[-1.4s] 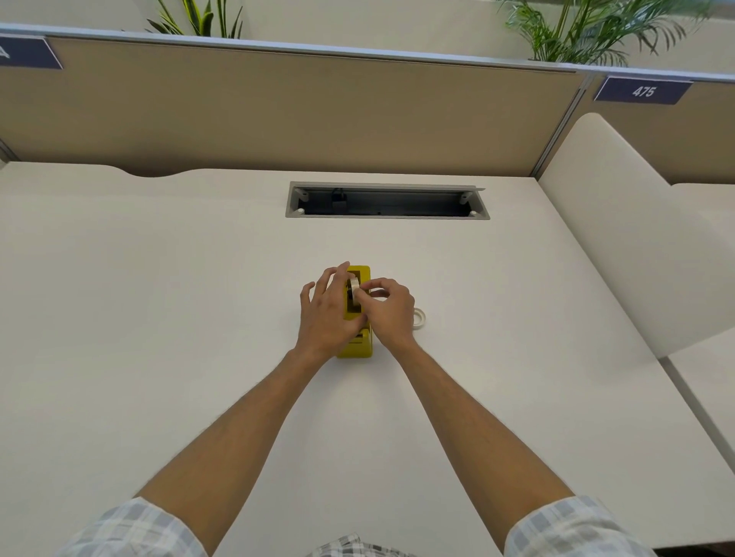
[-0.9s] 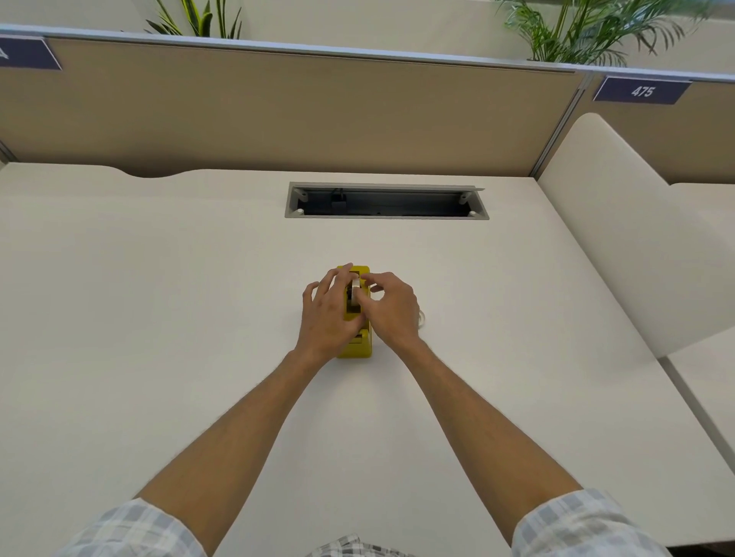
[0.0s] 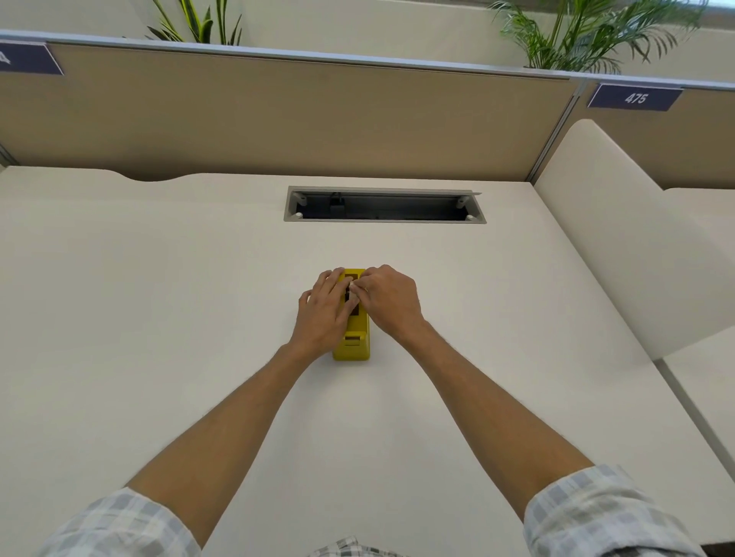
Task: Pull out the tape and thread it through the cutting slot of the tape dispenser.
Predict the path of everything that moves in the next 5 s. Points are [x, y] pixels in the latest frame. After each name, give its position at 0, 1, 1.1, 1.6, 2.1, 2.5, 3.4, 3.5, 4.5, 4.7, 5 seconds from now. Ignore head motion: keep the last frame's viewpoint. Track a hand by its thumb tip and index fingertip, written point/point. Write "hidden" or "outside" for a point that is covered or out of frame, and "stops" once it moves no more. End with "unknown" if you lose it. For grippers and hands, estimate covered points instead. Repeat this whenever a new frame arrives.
left hand: [352, 293]/[349, 274] [354, 296]/[354, 276] [354, 295]/[353, 275] [353, 294]/[356, 275] [354, 294]/[355, 276] [355, 296]/[355, 276] [355, 297]/[353, 276] [355, 296]/[353, 275] [360, 299]/[348, 276] [350, 296]/[346, 275] [337, 303]/[345, 276]
right hand: [355, 278]/[359, 288] [362, 291]/[359, 289] [360, 288]/[358, 285] [354, 287]/[356, 285] [355, 285]/[357, 290] [356, 282]/[361, 284] [359, 288]/[361, 293] [362, 289]/[363, 293] [361, 290]/[359, 296] [360, 293]/[360, 300] [357, 301]/[358, 308]

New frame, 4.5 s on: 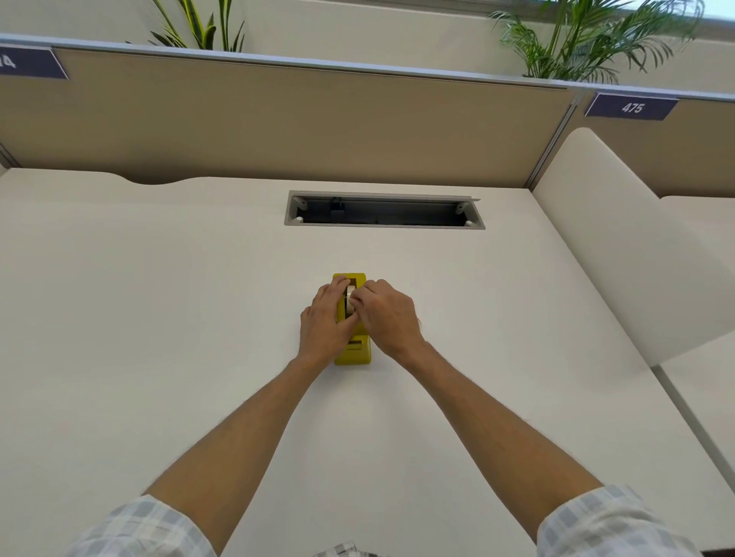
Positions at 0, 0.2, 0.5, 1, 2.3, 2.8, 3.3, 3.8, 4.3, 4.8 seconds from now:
left hand: [359, 304]/[348, 280] [350, 300]/[346, 279] [337, 307]/[345, 280] [337, 307]/[340, 282] [340, 309]/[340, 287] [340, 310]/[340, 287] [344, 325]/[341, 320] [348, 349]/[347, 337] stops
right hand: [360, 295]/[358, 300] [360, 298]/[359, 304] [357, 306]/[358, 313] [356, 319]/[358, 324] [361, 350]/[366, 358] [359, 356]/[365, 361] [357, 352]/[365, 359] [355, 357]/[360, 354] [361, 370]/[360, 356] [360, 351]/[366, 332]

